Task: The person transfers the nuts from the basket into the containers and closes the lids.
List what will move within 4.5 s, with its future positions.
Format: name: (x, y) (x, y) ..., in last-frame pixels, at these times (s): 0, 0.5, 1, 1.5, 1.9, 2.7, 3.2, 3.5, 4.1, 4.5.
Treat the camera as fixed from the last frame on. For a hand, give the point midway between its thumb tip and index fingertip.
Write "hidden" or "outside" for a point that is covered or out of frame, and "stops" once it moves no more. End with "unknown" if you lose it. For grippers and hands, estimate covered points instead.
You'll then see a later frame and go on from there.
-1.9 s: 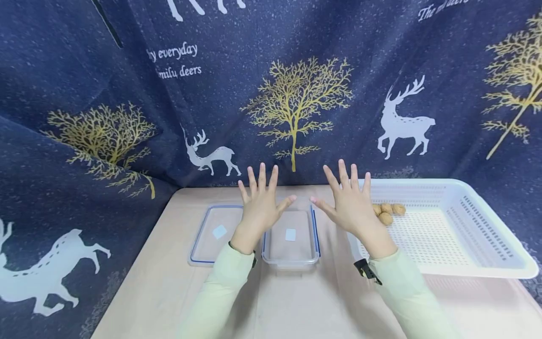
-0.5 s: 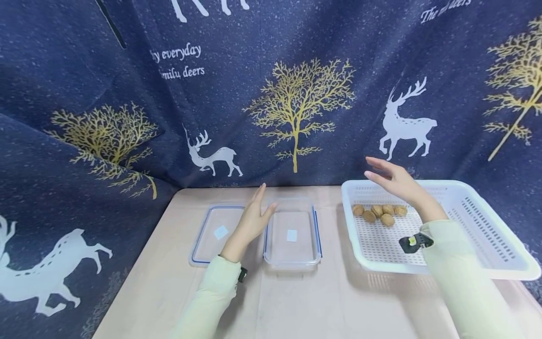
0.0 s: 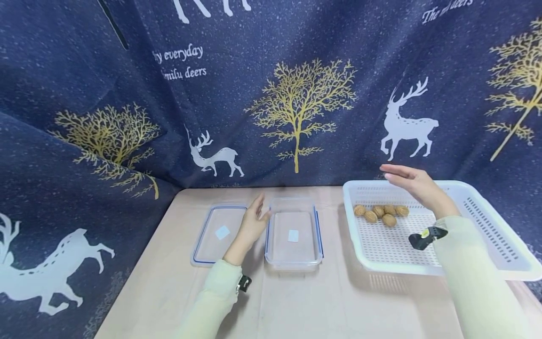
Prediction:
brown walnut: (402, 211) (402, 211) (402, 211) (402, 211) (402, 211) (401, 213) (403, 205) (402, 197) (393, 189) (381, 180)
left hand: (266, 203) (266, 215) (267, 220) stops
right hand: (385, 172) (396, 181) (407, 191) (407, 202) (402, 210) (402, 212) (403, 203) (404, 195) (396, 186) (384, 176)

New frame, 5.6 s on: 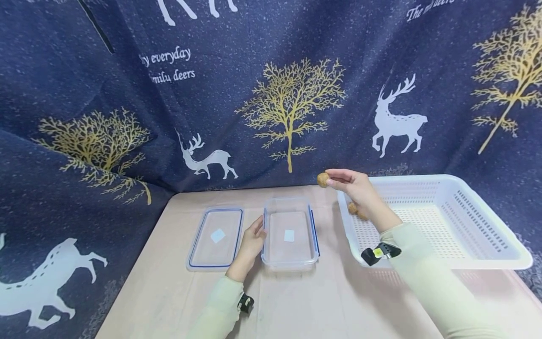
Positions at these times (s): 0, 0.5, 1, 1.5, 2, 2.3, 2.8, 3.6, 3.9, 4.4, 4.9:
brown walnut: (323, 180) (297, 192) (283, 217) (277, 235) (275, 243) (275, 249) (276, 259) stops
right hand: (326, 176) (301, 190) (287, 215) (278, 233) (276, 242) (275, 247) (275, 239) (282, 213) (290, 198) (315, 170) (338, 160)

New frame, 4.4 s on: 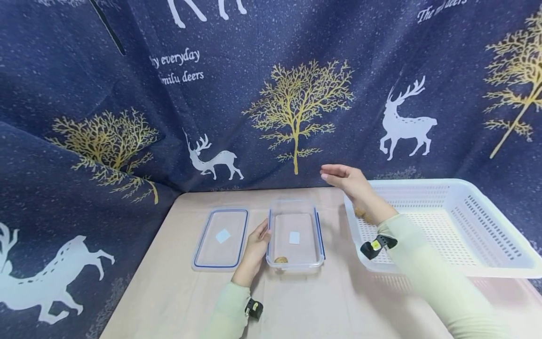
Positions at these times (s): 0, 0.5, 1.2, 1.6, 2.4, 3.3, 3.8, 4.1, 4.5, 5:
brown walnut: (388, 209) (388, 209) (388, 209) (388, 209) (388, 209) (388, 210) (388, 209) (391, 205) (390, 200) (386, 197)
right hand: (322, 172) (345, 163) (380, 171) (389, 183) (394, 201) (390, 210) (390, 209) (392, 205) (394, 200) (389, 196)

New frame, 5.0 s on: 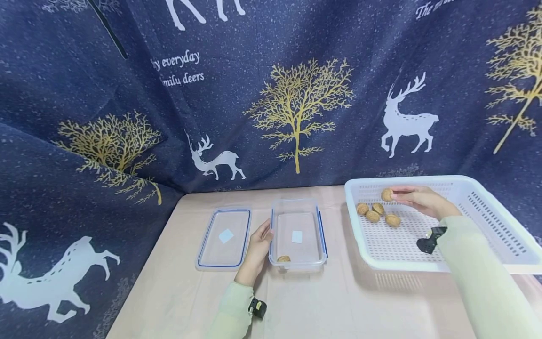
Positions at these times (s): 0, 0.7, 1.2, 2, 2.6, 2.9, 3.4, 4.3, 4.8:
brown walnut: (387, 195) (378, 186) (368, 177) (341, 170) (318, 171) (306, 179) (292, 199) (284, 226) (282, 237)
right hand: (391, 194) (385, 185) (373, 176) (345, 168) (322, 169) (310, 177) (296, 198) (286, 225) (285, 237)

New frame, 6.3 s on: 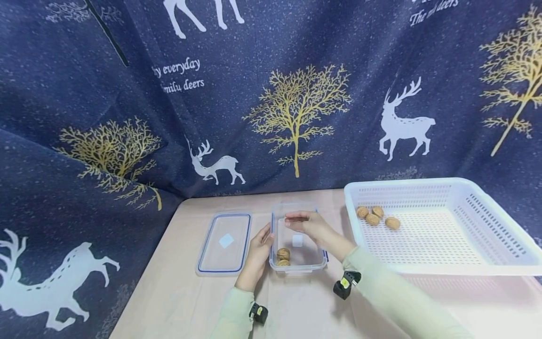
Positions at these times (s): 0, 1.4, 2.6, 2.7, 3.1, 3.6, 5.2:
right hand: (285, 221) (320, 180) (364, 173) (368, 174) (380, 182) (387, 197) (392, 223)

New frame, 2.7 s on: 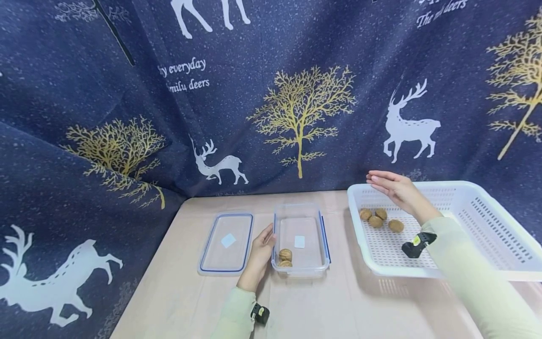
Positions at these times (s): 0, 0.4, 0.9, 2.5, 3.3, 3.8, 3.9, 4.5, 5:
brown walnut: (395, 226) (395, 226) (395, 226) (395, 226) (390, 211) (380, 201) (378, 199) (365, 186) (354, 179)
right hand: (372, 176) (384, 184) (391, 199) (395, 225) (392, 211) (384, 200) (380, 198) (369, 184) (358, 176)

